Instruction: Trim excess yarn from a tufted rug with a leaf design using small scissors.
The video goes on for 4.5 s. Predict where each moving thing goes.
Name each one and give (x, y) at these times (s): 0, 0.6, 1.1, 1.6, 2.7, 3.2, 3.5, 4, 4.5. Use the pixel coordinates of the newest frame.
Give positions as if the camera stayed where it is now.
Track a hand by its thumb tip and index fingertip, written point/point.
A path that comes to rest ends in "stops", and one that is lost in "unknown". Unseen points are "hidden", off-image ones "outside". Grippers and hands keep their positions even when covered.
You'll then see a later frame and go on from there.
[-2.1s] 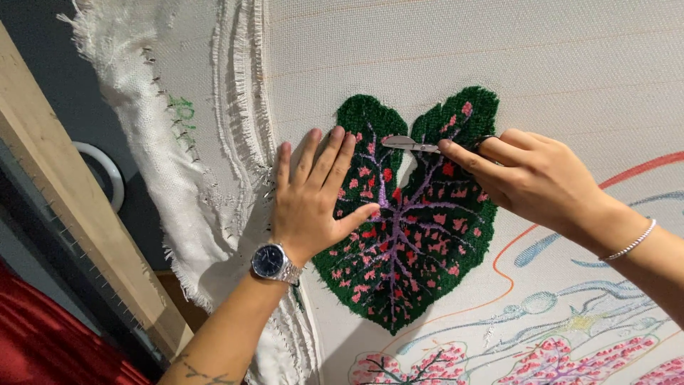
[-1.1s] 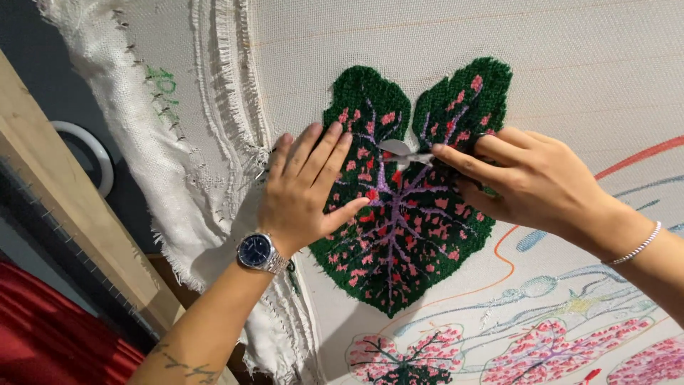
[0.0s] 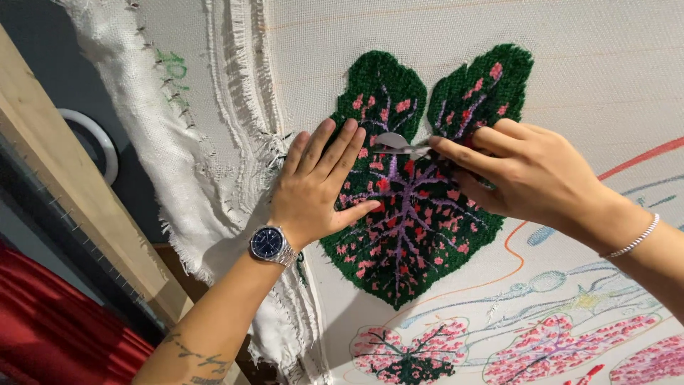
small duckbill scissors: (420, 149) (426, 157) (426, 174) (420, 182) (405, 189) (394, 190) (395, 187) (387, 189) (381, 188)
left hand: (378, 203)/(358, 130) (379, 206)/(359, 132) (379, 206)/(360, 131) (375, 204)/(358, 131) (364, 227)/(345, 149) (350, 230)/(322, 158) (343, 228)/(312, 156) stops
right hand: (462, 177)/(433, 138) (476, 191)/(443, 150) (461, 207)/(436, 163) (459, 207)/(430, 173) (452, 212)/(416, 183) (435, 212)/(401, 180) (443, 209)/(404, 182) (440, 218)/(389, 182) (433, 209)/(390, 180)

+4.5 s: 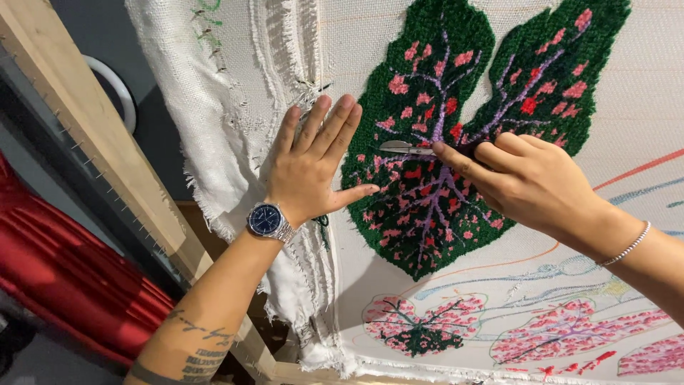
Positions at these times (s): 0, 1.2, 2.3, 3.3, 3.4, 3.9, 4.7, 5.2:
small duckbill scissors: (424, 151) (411, 151) (414, 161) (400, 160) (392, 163) (387, 164) (384, 171) (456, 207)
left hand: (374, 190)/(355, 109) (375, 188)/(356, 109) (378, 188)/(357, 108) (378, 192)/(354, 113) (377, 196)/(351, 120) (372, 203)/(347, 126) (372, 203)/(345, 125) (396, 212)/(369, 137)
right hand: (478, 179)/(437, 142) (453, 178)/(422, 139) (472, 179)/(423, 147) (442, 180)/(408, 146) (439, 184)/(402, 148) (448, 178)/(396, 153) (442, 190)/(395, 159) (473, 243)/(470, 211)

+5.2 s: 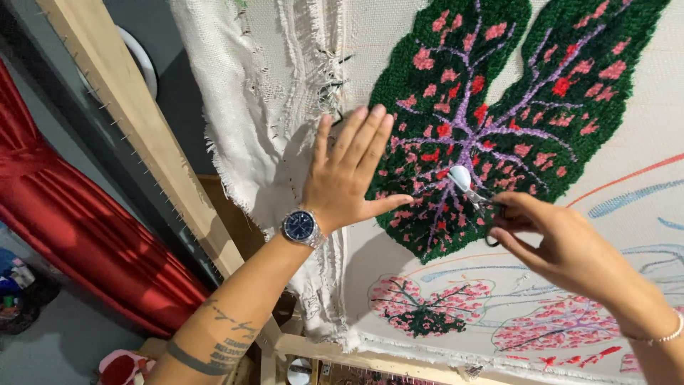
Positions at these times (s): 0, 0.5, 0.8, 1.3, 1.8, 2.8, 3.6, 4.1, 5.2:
small duckbill scissors: (474, 197) (518, 178) (510, 171) (506, 162) (500, 158) (499, 159) (485, 164) (487, 165) (467, 159)
left hand: (411, 199)/(387, 119) (446, 200)/(437, 131) (444, 189)/(441, 122) (440, 191)/(437, 122) (435, 188)/(435, 121) (434, 189)/(435, 120) (436, 189)/(435, 120) (436, 188)/(435, 119) (430, 187)/(423, 119)
right hand: (490, 236)/(489, 202) (539, 219)/(547, 192) (530, 207)/(532, 179) (532, 196)/(526, 168) (524, 192)/(520, 162) (528, 195)/(520, 160) (522, 198)/(503, 166) (523, 199)/(504, 168) (504, 193)/(485, 159)

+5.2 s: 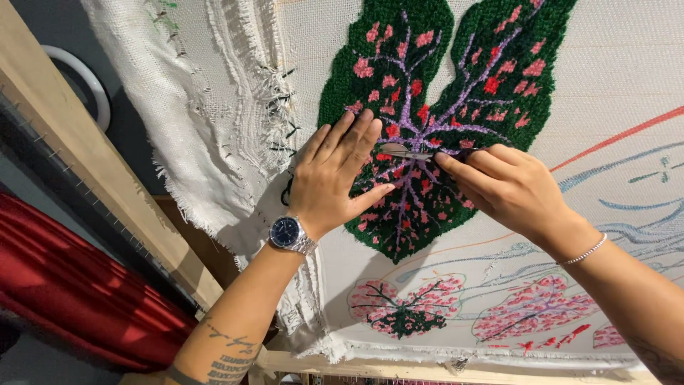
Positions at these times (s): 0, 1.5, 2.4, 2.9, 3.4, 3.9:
small duckbill scissors: (423, 156) (404, 162) (402, 156) (395, 153) stops
left hand: (391, 186)/(376, 122) (362, 193)/(328, 121) stops
right hand: (460, 185)/(438, 155) (441, 183)/(417, 159) (438, 177)/(415, 152) (433, 174)/(407, 150) (440, 175)/(409, 148) (433, 173)/(405, 147)

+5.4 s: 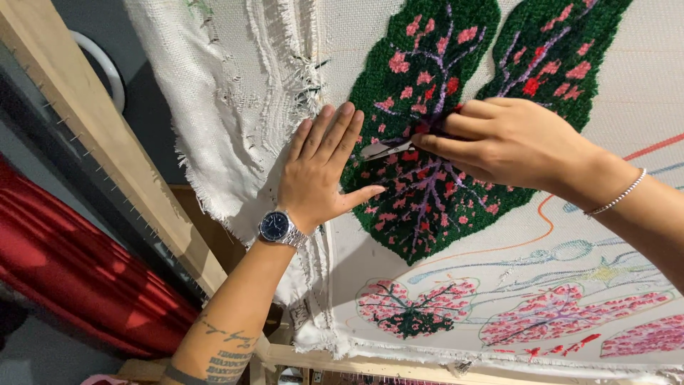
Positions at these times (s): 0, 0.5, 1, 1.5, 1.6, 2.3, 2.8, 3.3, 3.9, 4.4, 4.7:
small duckbill scissors: (404, 147) (403, 148) (391, 150) (387, 150) (390, 150) (384, 155) (381, 156) (377, 156) (405, 140) (405, 138) (403, 144)
left hand: (382, 188)/(357, 113) (376, 190)/(350, 116) (367, 190)/(336, 120) stops
right hand: (459, 160)/(417, 134) (449, 163)/(413, 136) (437, 168)/(402, 140) (437, 169)/(398, 137) (442, 165)/(402, 140) (428, 170)/(392, 142) (420, 171)/(390, 142) (420, 173)/(385, 145) (445, 157)/(421, 130) (447, 154)/(420, 128) (457, 161)/(417, 136)

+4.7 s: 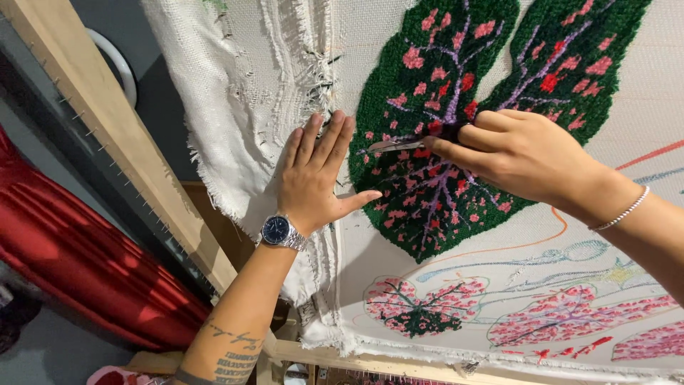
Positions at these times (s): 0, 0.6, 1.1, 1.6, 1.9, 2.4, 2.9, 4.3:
small duckbill scissors: (414, 144) (419, 143) (415, 147) (413, 147) (417, 149) (454, 168) (475, 213) (489, 166)
left hand: (378, 194)/(348, 119) (379, 194)/(350, 119) (378, 193)/(348, 120) (379, 192)/(348, 119) (376, 186)/(350, 120) (358, 156)/(356, 153) (393, 177)/(382, 150) (426, 188)/(409, 125)
right hand: (468, 162)/(429, 136) (463, 160)/(437, 137) (454, 164)/(431, 138) (454, 165)/(429, 138) (463, 167)/(433, 140) (498, 194)/(480, 155) (495, 246)/(493, 215) (514, 197)/(507, 165)

